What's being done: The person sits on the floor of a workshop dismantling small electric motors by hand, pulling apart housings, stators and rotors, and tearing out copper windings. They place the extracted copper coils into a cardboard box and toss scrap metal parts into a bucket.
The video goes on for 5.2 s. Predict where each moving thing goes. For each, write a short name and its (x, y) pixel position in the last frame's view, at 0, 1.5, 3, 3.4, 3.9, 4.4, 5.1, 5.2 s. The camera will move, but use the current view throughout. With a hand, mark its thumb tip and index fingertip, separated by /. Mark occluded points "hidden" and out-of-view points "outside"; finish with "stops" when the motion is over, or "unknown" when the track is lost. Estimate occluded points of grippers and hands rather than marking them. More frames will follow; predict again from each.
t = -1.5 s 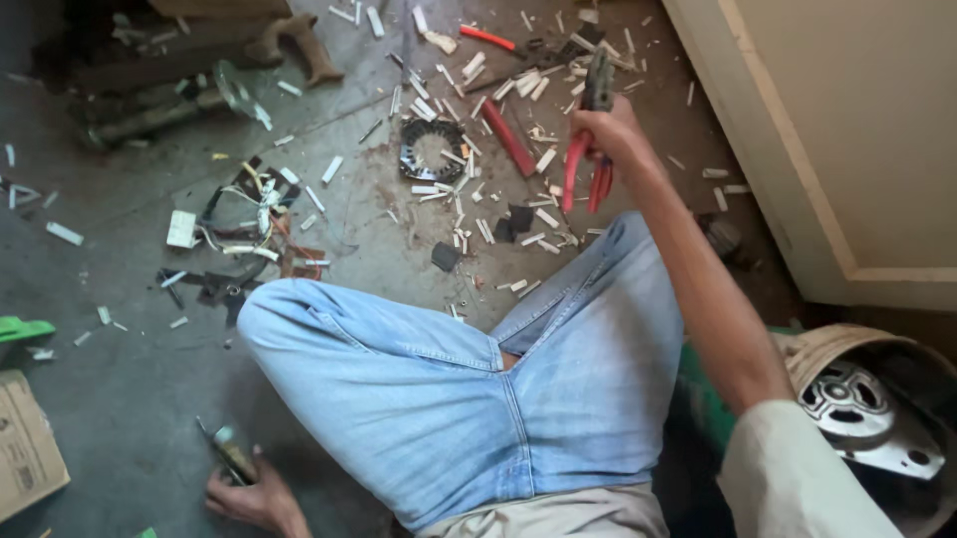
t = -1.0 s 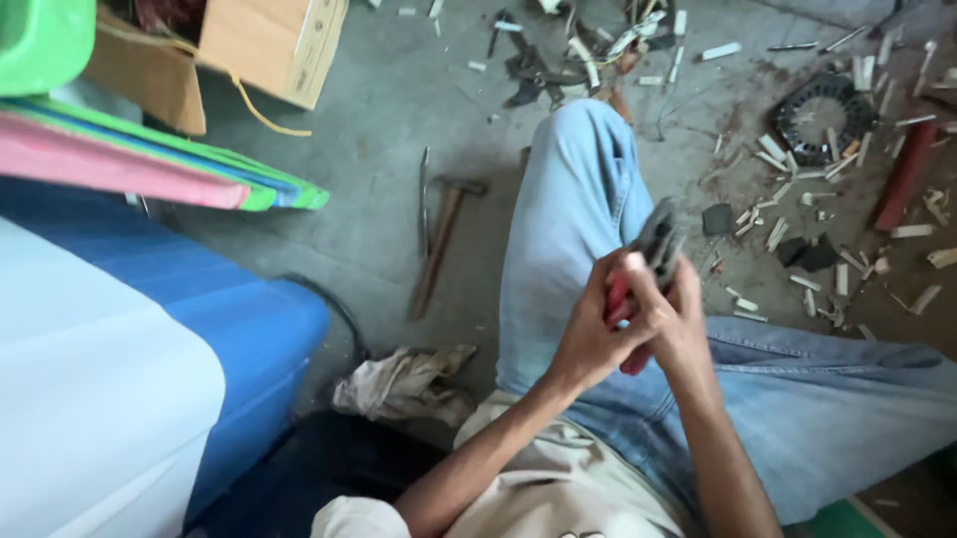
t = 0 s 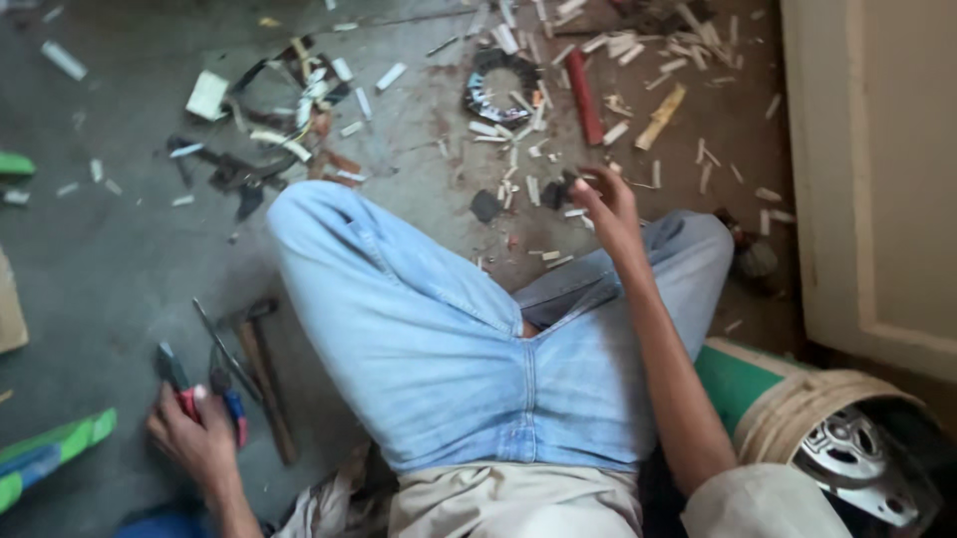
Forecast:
flat red bar tool: (583, 97) (432, 346) (171, 362) (138, 372) stops
bunch of long metal bolts: (452, 40) (452, 40) (452, 40) (452, 40) (452, 40) (452, 40) (431, 54) (427, 59)
left hand: (203, 394)/(168, 388) (414, 272)/(426, 301) (210, 350)/(137, 339) (235, 332)/(179, 334) (290, 233)/(274, 231) stops
right hand: (582, 182)/(582, 166) (565, 18)/(577, 31) (502, 315)/(494, 297) (498, 297)/(490, 288) (488, 84)/(458, 55) outside (425, 16)/(425, 9) (424, 15)/(423, 9)

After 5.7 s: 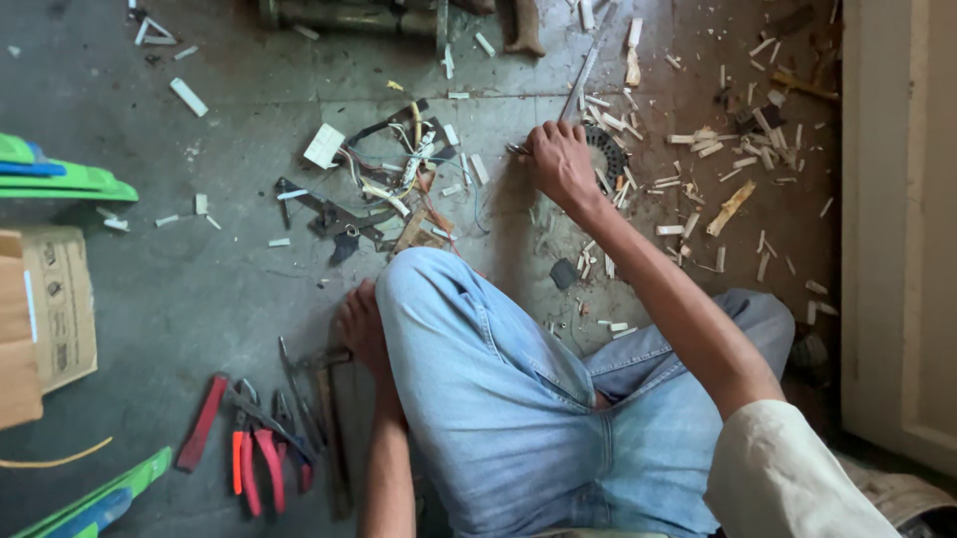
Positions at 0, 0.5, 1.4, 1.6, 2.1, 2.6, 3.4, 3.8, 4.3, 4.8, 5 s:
bunch of long metal bolts: (522, 149) (525, 160) (364, 234) (241, 322) (244, 361) stops
metal pipe with flange: (356, 16) (356, 16) hidden hidden hidden hidden (212, 335) (144, 367) (165, 358) stops
white connector with wires: (338, 146) (338, 146) (338, 146) (338, 146) (338, 146) (338, 146) (338, 146) (338, 146) (396, 72) (533, 51) (490, 97)
left hand: (382, 295)/(367, 280) (381, 292)/(368, 283) (381, 287)/(360, 268) (377, 283)/(358, 266) (373, 285)/(363, 269) (403, 274)/(383, 262) (394, 270)/(369, 258) (394, 279)/(374, 265) stops
right hand: (520, 155)/(535, 140) (520, 150)/(525, 139) (381, 261)/(366, 243) (263, 336)/(251, 314) (239, 360)/(251, 341) (381, 43)/(381, 8) (238, 285)/(214, 285) (200, 273)/(149, 274) (371, 91)/(377, 56) outside/(520, 19) (494, 100)/(487, 78)

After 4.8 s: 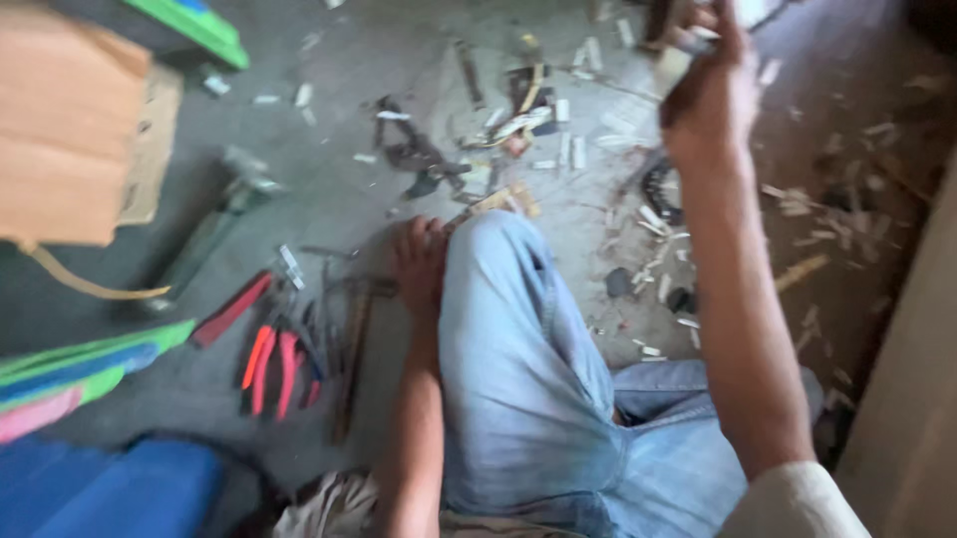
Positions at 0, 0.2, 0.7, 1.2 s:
white connector with wires: (688, 52) (612, 87) (575, 136) (667, 260)
right hand: outside/(700, 13) (622, 90)/(624, 66) (577, 144)/(573, 146) (668, 256)/(656, 262)

